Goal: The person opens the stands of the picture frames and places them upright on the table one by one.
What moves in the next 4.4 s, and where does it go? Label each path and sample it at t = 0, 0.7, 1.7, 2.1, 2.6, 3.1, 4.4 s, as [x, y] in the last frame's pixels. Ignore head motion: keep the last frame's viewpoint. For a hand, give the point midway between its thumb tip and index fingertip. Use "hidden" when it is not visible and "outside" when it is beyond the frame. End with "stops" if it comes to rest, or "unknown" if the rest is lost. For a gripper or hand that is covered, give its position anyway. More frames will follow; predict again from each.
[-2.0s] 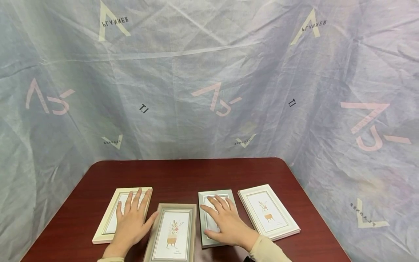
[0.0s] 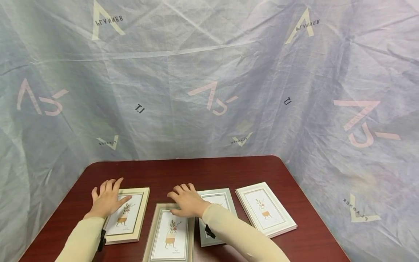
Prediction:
cream picture frame: [121, 215] [121, 215] [121, 215] [121, 214] [120, 213] [117, 216] [119, 205]
left hand: [126, 188] [128, 193] [131, 192] [128, 190] [126, 187] [118, 187] [116, 179]
right hand: [169, 204] [170, 202] [169, 203] [172, 200] [182, 197] [196, 194] [208, 195]

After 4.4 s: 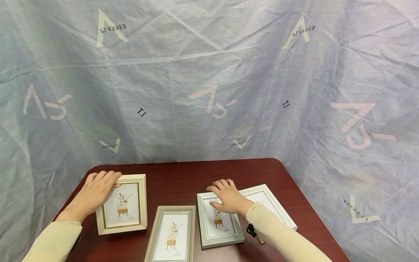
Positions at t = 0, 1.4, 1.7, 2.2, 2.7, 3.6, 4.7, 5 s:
cream picture frame: [122, 204] [165, 208] [172, 206] [179, 204] [183, 198] [192, 197] [199, 202] [198, 203]
left hand: [119, 180] [172, 188] [176, 194] [174, 198] [172, 194] [174, 198] [183, 201] [183, 202]
right hand: [209, 197] [210, 184] [211, 185] [214, 186] [215, 187] [220, 185] [208, 188] [209, 188]

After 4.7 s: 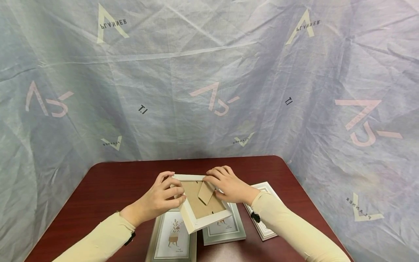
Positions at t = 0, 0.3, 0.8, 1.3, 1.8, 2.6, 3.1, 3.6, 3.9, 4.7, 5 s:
cream picture frame: [200, 201] [200, 201] [199, 202] [199, 203] [197, 204] [193, 202] [186, 200] [180, 204] [176, 203] [174, 199] [174, 198]
left hand: [184, 200] [184, 201] [184, 202] [184, 201] [183, 201] [182, 201] [178, 196] [175, 187] [174, 182] [173, 177] [174, 175]
right hand: [210, 186] [211, 186] [211, 186] [214, 185] [216, 184] [216, 182] [223, 180] [231, 182] [235, 182] [232, 183] [223, 187]

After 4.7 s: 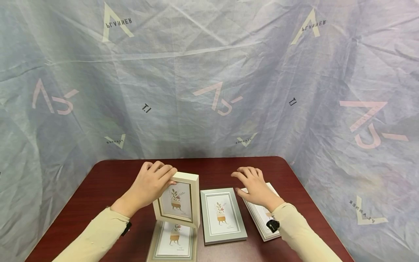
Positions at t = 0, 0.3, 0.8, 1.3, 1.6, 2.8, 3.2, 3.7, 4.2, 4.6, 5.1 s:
cream picture frame: [177, 198] [177, 197] [179, 194] [179, 192] [179, 191] [181, 168] [181, 168] [182, 171] stops
left hand: [176, 176] [177, 174] [178, 171] [177, 168] [177, 167] [180, 151] [181, 151] [183, 155] stops
right hand: [235, 183] [226, 187] [209, 198] [202, 199] [201, 198] [201, 173] [199, 172] [200, 175] stops

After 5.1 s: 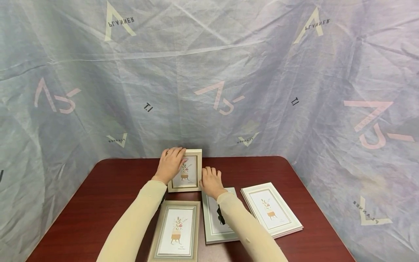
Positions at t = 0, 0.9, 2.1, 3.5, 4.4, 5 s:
left hand: [186, 155] [186, 155] [186, 161] [184, 191] [183, 200] [180, 206]
right hand: [201, 176] [201, 175] [205, 179] [201, 194] [209, 207] [213, 212]

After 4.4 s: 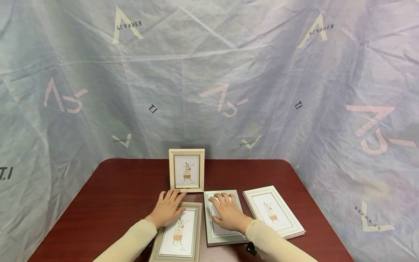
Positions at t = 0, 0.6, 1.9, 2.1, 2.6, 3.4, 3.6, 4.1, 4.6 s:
gray-taupe picture frame: [178, 232] [178, 232] [176, 227] [176, 226] [177, 225] [179, 221] [179, 218] [181, 211] [184, 212]
left hand: [185, 201] [182, 207] [177, 198] [177, 197] [176, 196] [180, 191] [180, 189] [184, 182] [188, 186]
right hand: [211, 208] [215, 213] [219, 209] [221, 207] [222, 206] [225, 201] [226, 201] [229, 196] [230, 197]

